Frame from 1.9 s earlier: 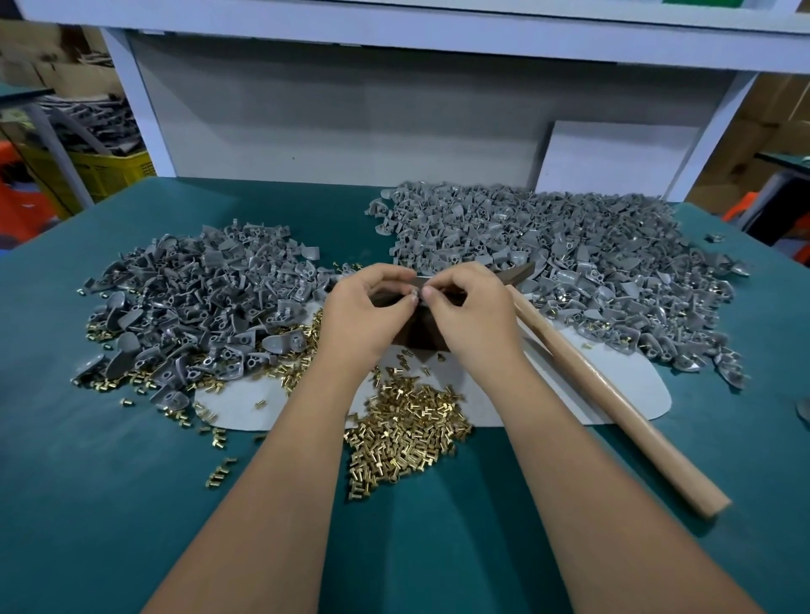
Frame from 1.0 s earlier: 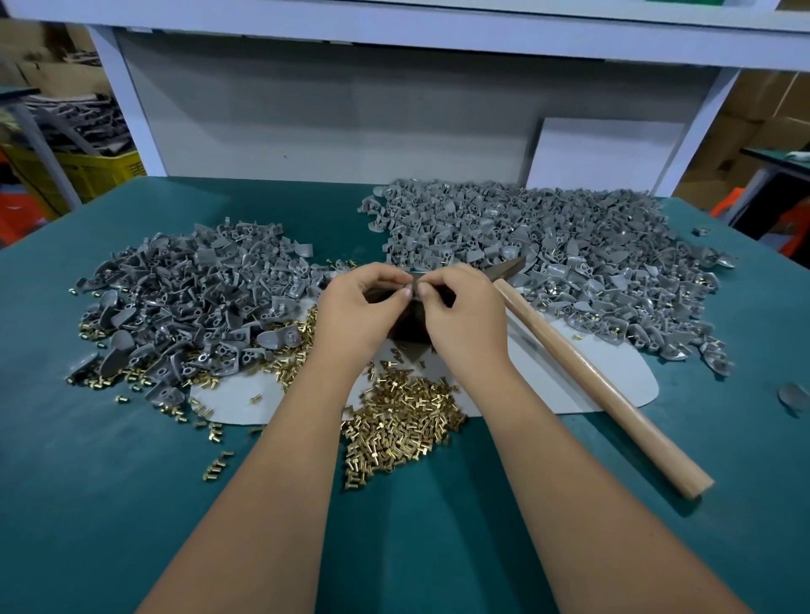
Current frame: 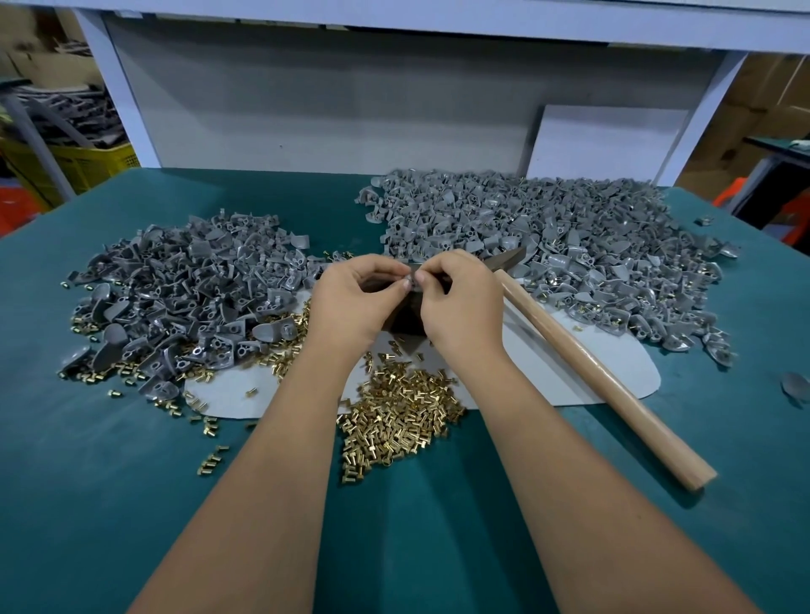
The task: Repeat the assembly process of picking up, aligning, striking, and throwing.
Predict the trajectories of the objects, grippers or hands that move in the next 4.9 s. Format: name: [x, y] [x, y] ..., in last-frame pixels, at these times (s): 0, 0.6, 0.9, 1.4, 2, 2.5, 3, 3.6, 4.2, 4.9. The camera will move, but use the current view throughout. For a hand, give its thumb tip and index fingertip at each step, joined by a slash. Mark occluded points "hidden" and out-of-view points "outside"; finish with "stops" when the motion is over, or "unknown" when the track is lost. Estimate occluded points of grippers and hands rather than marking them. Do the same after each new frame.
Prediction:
hammer with wooden handle: [571, 351] [571, 351] [571, 351] [571, 351] [571, 329] [576, 292] [575, 285] [568, 295] [561, 315] [554, 315]
right hand: [423, 270]/[415, 279] [434, 257]/[423, 259] [417, 265]/[412, 270] [422, 268]/[413, 274] [526, 289]/[538, 283] [490, 235]/[477, 190] [481, 232]/[468, 187] [478, 240]/[465, 186] [464, 257]/[445, 210] [463, 258]/[447, 209]

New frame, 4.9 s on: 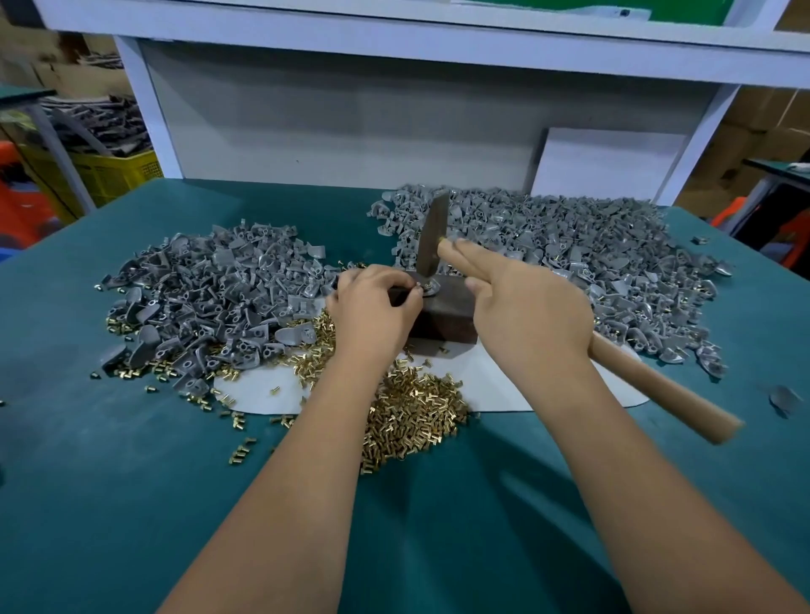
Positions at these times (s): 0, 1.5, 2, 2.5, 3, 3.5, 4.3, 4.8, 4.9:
hammer with wooden handle: [557, 325] [555, 322] [568, 314] [547, 317] [555, 325] [575, 323] [573, 304] [566, 347] [568, 357]
right hand: [473, 271]/[460, 227] [474, 271]/[460, 227] [486, 264]/[472, 226] [470, 265]/[458, 226] [477, 272]/[464, 234] [496, 268]/[487, 231] [482, 252]/[465, 205] [517, 284]/[514, 270] [519, 298]/[515, 299]

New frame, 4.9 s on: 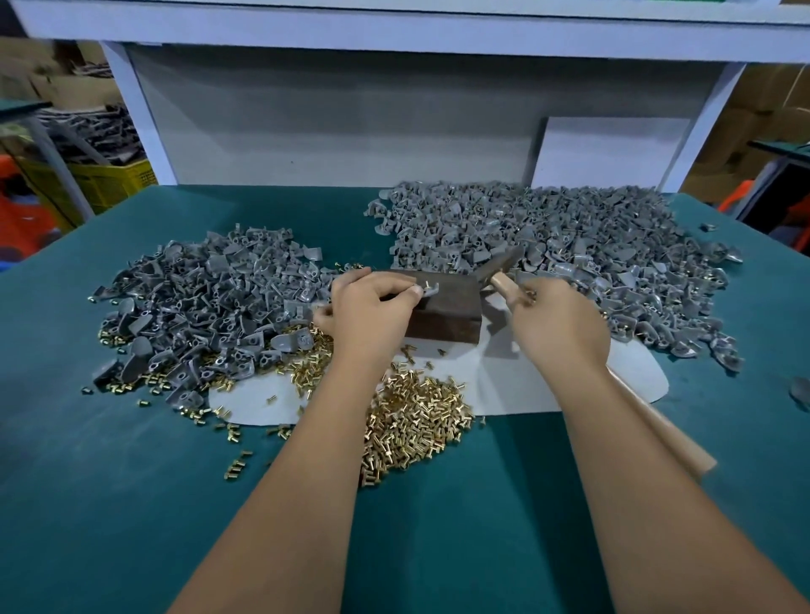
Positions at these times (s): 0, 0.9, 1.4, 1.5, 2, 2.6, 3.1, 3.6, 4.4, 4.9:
hammer with wooden handle: [576, 354] [575, 357] [575, 357] [575, 357] [575, 357] [575, 358] [572, 318] [579, 290] [588, 359] [586, 364]
left hand: [417, 283]/[424, 289] [416, 280]/[422, 281] [413, 281]/[417, 277] [413, 280]/[415, 276] [410, 269]/[423, 276] [415, 284]/[420, 287] [411, 283]/[414, 285] [413, 284]/[413, 288] [415, 282]/[415, 283] [428, 280]/[437, 269]
right hand: [522, 294]/[518, 296] [432, 284]/[421, 287] [436, 286]/[428, 290] [436, 287]/[428, 290] [440, 286]/[433, 261] [519, 289]/[536, 299] [492, 263]/[485, 232] [491, 236]/[472, 184] [538, 296]/[529, 292] [444, 276]/[430, 272]

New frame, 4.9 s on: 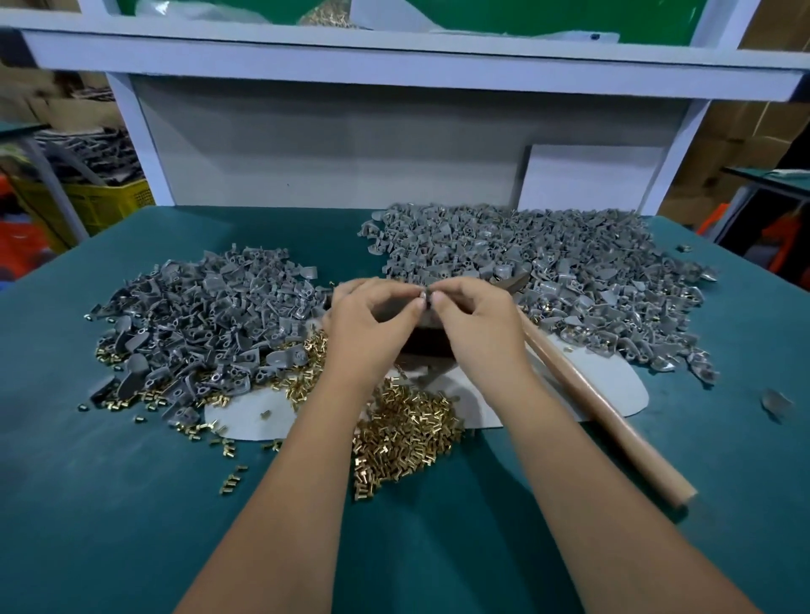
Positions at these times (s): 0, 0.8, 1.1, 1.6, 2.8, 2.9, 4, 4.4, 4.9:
small gray plastic piece: hidden hidden hidden [310, 299] [427, 304] [432, 304] [424, 308] stops
left hand: [419, 298]/[428, 288] [318, 300]/[310, 291] [286, 336]/[304, 333] [303, 292]/[305, 289] [417, 303]/[423, 295] [418, 298]/[426, 290] [407, 311]/[417, 277] [417, 313]/[424, 278] [418, 315]/[417, 285]
right hand: [434, 294]/[421, 290] [383, 343]/[369, 333] [324, 401]/[328, 390] [354, 362]/[331, 358] [442, 292]/[435, 291] [448, 295]/[440, 289] [438, 302]/[427, 273] [438, 306]/[421, 275] [438, 304]/[406, 273]

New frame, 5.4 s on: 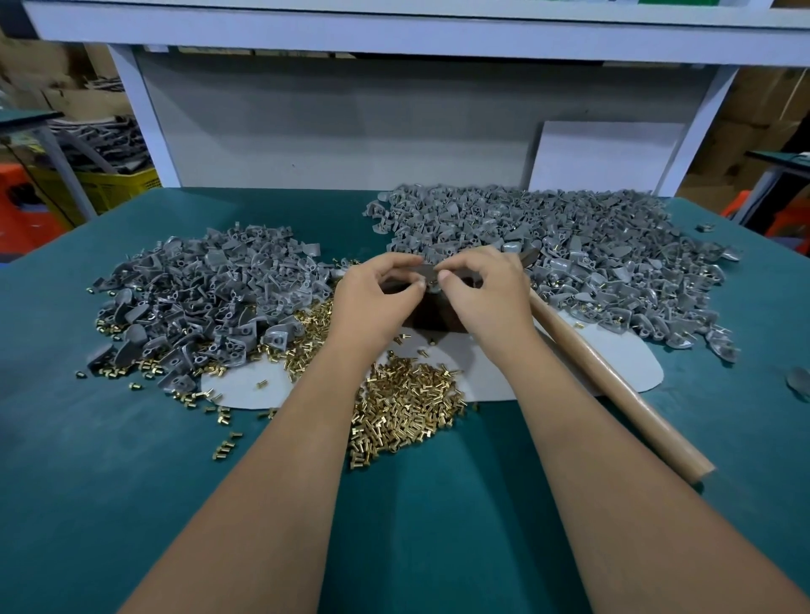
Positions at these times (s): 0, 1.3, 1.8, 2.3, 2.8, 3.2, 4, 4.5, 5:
left hand: [423, 282]/[429, 256] [424, 286]/[431, 269] [420, 283]/[426, 258] [421, 283]/[428, 261] [421, 284]/[427, 262] [420, 283]/[429, 268] [420, 285]/[430, 267] [424, 284]/[428, 278] [422, 284]/[426, 279]

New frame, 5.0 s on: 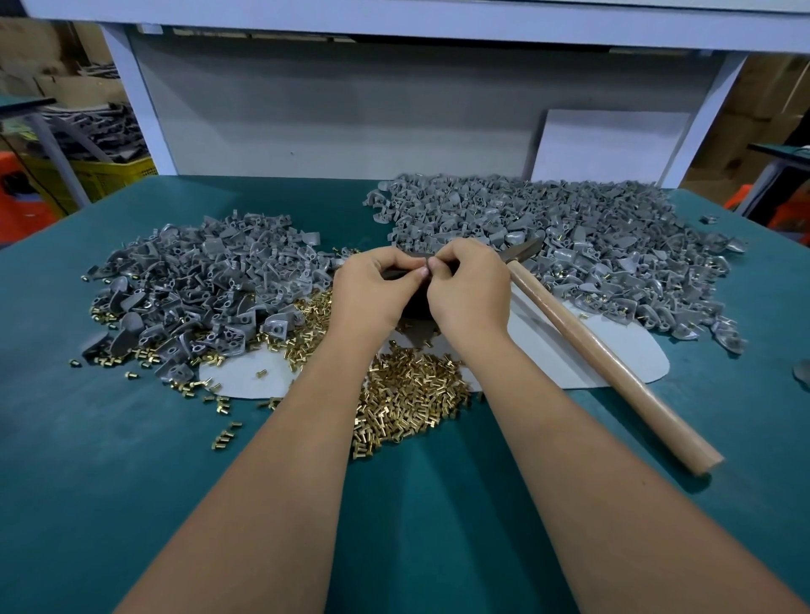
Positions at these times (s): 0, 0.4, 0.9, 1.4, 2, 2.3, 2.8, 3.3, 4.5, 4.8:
hammer with wooden handle: [583, 343] [583, 343] [583, 343] [583, 343] [583, 343] [586, 341] [581, 287] [575, 246] [569, 254] [574, 248]
left hand: [426, 273]/[430, 267] [426, 272]/[432, 266] [418, 266]/[427, 251] [421, 271]/[428, 258] [420, 269]/[430, 256] [417, 266]/[424, 245] [414, 263]/[416, 259] stops
right hand: [438, 255]/[432, 269] [436, 257]/[430, 269] [452, 249]/[435, 260] [430, 258]/[423, 268] [447, 251]/[436, 242] [520, 288]/[539, 289] [504, 240]/[497, 211] [474, 217]/[452, 167] [476, 233]/[432, 181] [484, 221]/[445, 161]

